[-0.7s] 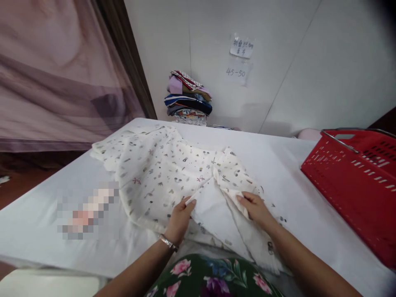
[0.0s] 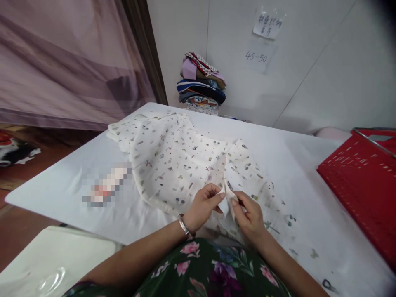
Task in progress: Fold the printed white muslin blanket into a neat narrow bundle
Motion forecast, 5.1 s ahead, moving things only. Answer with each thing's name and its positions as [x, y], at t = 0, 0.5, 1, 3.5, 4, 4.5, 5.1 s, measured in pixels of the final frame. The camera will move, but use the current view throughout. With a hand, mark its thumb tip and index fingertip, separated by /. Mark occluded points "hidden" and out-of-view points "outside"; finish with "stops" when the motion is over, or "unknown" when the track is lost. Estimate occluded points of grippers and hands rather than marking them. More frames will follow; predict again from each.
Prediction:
printed white muslin blanket: [198, 173] [196, 170] [195, 170] [220, 181] [220, 179] [220, 175] [209, 169]
left hand: [227, 194]/[222, 197] [227, 194]/[222, 195] [223, 200]/[224, 188] [225, 137]/[225, 138] [223, 132]/[222, 134] [208, 112]/[205, 112] [207, 113]/[204, 114]

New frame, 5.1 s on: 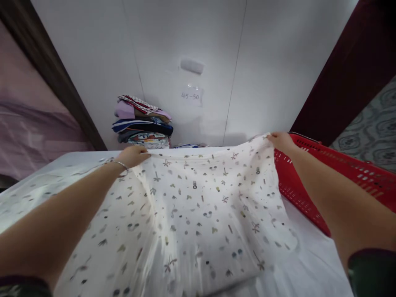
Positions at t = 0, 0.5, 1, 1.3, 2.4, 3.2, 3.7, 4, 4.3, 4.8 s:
printed white muslin blanket: [164, 219] [178, 209] [188, 207] [187, 205] [172, 201] [161, 210] [164, 207] [165, 208] stops
left hand: [150, 155]/[147, 157] [166, 167]/[164, 169] [186, 165]/[184, 166] [183, 159]/[181, 161] [193, 276]/[205, 256] [185, 254]/[201, 243] stops
right hand: [268, 137]/[268, 140] [244, 148]/[245, 149] [262, 154]/[262, 155] [260, 156]/[259, 158] [304, 219]/[300, 217] [276, 198]/[271, 196] [267, 189]/[262, 181] [269, 189]/[263, 184] [266, 190]/[265, 186] [289, 199]/[280, 196]

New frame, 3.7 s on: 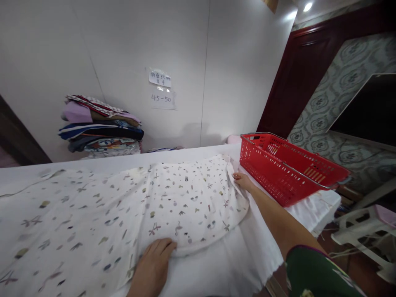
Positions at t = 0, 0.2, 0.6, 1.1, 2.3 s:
right hand: [236, 182]/[233, 175] [238, 181]/[234, 178] [236, 183]/[235, 179] [253, 187]/[247, 186] [256, 196]/[257, 196]

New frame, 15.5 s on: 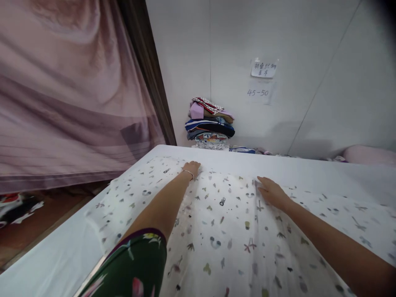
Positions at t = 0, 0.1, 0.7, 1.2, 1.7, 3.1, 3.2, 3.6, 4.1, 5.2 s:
left hand: [195, 171]/[201, 167] [195, 171]/[199, 168] [200, 173]/[208, 167] [208, 173]/[206, 173] [208, 174]/[209, 173] [206, 165]/[206, 166] [205, 164]/[207, 163] [203, 160]/[206, 160] [208, 175]/[203, 176] [214, 177]/[213, 170]
right hand: [260, 187]/[257, 179] [258, 187]/[254, 182] [259, 203]/[253, 203] [262, 189]/[261, 193] [261, 187]/[260, 190] [268, 183]/[264, 181] [269, 185]/[264, 179] [269, 180]/[265, 179] [264, 187]/[264, 192] [270, 182]/[270, 185]

